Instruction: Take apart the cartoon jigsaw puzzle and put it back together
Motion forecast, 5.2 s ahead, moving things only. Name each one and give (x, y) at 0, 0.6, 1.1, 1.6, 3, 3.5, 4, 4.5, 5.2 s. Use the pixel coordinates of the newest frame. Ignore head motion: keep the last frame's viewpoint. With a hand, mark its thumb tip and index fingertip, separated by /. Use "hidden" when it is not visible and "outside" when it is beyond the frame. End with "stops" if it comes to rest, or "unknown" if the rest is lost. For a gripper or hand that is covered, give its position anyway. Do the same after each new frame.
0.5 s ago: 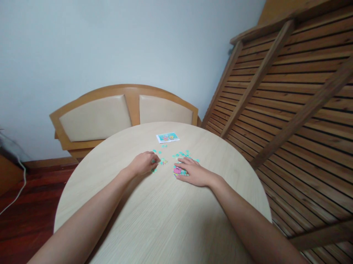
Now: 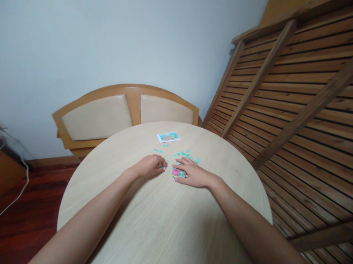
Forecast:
left hand: (163, 170)/(165, 168) (163, 170)/(166, 168) (167, 167)/(169, 167) (168, 166)/(169, 168) (167, 165)/(170, 164) (165, 171)/(167, 169) (163, 172)/(163, 173) (164, 174)/(165, 173) (170, 174)/(169, 177)

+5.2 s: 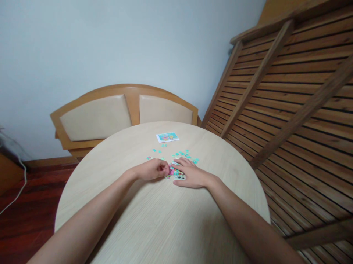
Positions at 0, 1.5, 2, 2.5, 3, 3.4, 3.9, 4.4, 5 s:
left hand: (169, 174)/(167, 177) (166, 169)/(166, 169) (161, 168)/(162, 157) (161, 169)/(162, 160) (161, 169)/(162, 159) (166, 170)/(167, 158) (170, 184)/(174, 172) (157, 169)/(159, 161) (147, 158)/(147, 158)
right hand: (175, 185)/(170, 165) (172, 180)/(170, 166) (169, 179)/(170, 166) (170, 177)/(170, 166) (171, 174)/(171, 165) (189, 166)/(187, 162) (191, 167)/(188, 163) (198, 160)/(196, 156) (196, 158)/(195, 153)

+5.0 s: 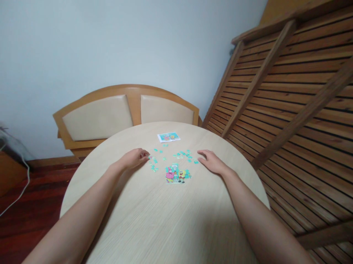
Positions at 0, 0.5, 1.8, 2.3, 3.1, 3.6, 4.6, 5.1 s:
small pink and turquoise puzzle piece: (150, 157) (149, 158) (166, 169) (166, 170) (165, 172) (165, 172) (166, 172) hidden
left hand: (149, 157)/(149, 158) (150, 159)/(149, 159) (164, 170)/(165, 173) (164, 170)/(165, 173) (163, 173)/(164, 174) (163, 174)/(163, 174) (165, 171)/(164, 173) (152, 166)/(152, 151)
right hand: (198, 158)/(196, 153) (193, 158)/(194, 151) (175, 181)/(171, 170) (175, 180)/(170, 170) (175, 180)/(171, 170) (175, 180)/(170, 170) (175, 180)/(171, 170) (193, 161)/(188, 155)

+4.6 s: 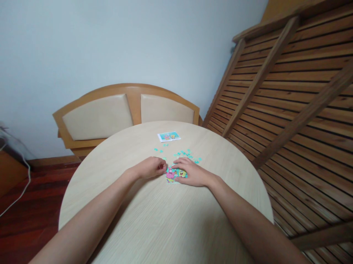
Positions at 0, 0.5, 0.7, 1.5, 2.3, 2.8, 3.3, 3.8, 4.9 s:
small turquoise puzzle piece: hidden hidden hidden hidden (188, 160) (188, 162) (182, 162) (173, 170) (169, 175)
left hand: (166, 171)/(164, 173) (152, 166)/(152, 151) (155, 165)/(152, 151) (175, 182)/(180, 166) (176, 184)/(181, 171) (175, 180)/(182, 170) (168, 168)/(171, 164) (174, 173)/(172, 175) (171, 175)/(170, 177)
right hand: (176, 180)/(171, 170) (194, 161)/(188, 154) (197, 160)/(195, 155) (190, 162)/(186, 159) (194, 160)/(189, 157) (189, 163)/(189, 162) (183, 164)/(180, 161) (174, 170)/(172, 164) (176, 180)/(172, 172)

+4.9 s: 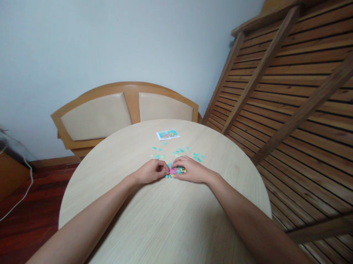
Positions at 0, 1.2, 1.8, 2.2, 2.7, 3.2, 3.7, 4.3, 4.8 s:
left hand: (169, 173)/(169, 175) (166, 175)/(167, 172) (167, 175)/(168, 176) (158, 164)/(160, 163) (161, 165)/(164, 158) (161, 164)/(164, 165) (162, 164)/(166, 163) (163, 165)/(168, 162) (165, 164)/(168, 160)

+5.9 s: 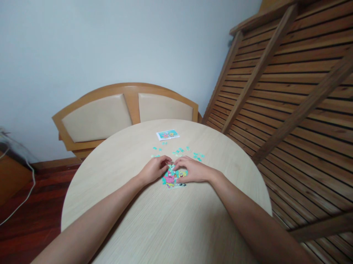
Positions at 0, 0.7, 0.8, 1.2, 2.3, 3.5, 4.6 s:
small turquoise puzzle piece: hidden hidden hidden hidden hidden (187, 161) (170, 167)
left hand: (168, 167)/(172, 163) (167, 167)/(171, 163) (167, 167)/(171, 163) (162, 158)/(161, 149) (171, 157)/(175, 151) (169, 168)/(172, 165) (171, 166)/(172, 165)
right hand: (177, 183)/(173, 172) (176, 183)/(171, 169) (174, 182)/(171, 169) (174, 182)/(172, 169) (192, 160)/(194, 148) (187, 164)/(187, 160) (170, 168)/(168, 167)

